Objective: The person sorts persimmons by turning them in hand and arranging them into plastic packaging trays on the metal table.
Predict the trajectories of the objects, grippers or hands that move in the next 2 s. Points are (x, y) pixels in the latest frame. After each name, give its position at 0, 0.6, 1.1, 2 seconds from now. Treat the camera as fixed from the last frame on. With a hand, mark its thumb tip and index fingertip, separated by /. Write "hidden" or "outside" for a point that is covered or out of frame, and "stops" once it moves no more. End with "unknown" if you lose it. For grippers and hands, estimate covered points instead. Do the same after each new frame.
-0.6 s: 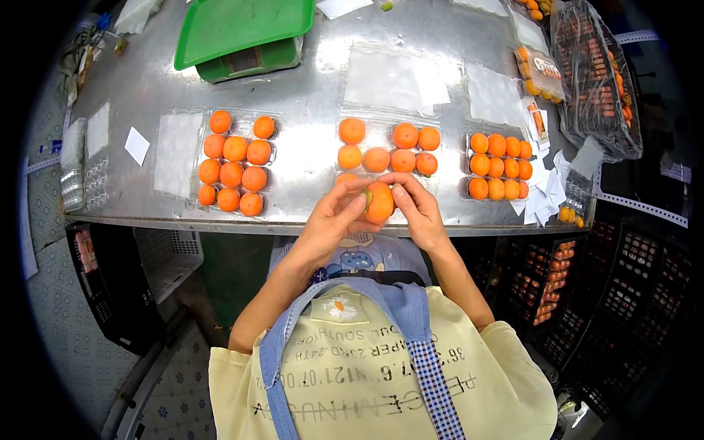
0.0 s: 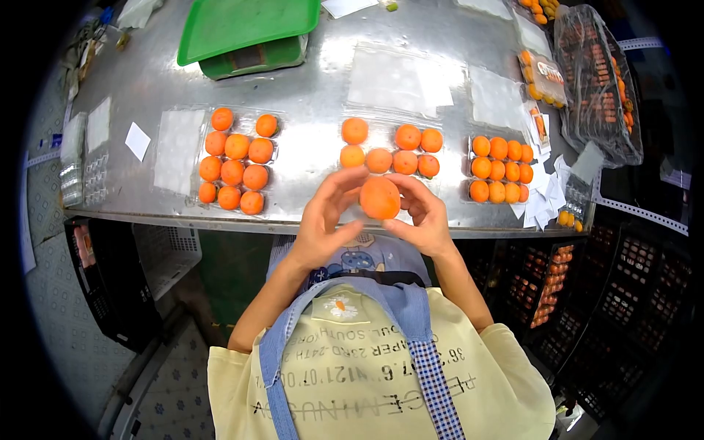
orange persimmon: (380, 198) (352, 195) (291, 172) (233, 122)
left hand: (363, 221)/(364, 171) (349, 215)/(341, 165) (249, 199)/(241, 170) (173, 197)/(169, 193)
right hand: (383, 223)/(387, 177) (359, 226)/(368, 176) (291, 194)/(290, 154) (236, 131)/(235, 109)

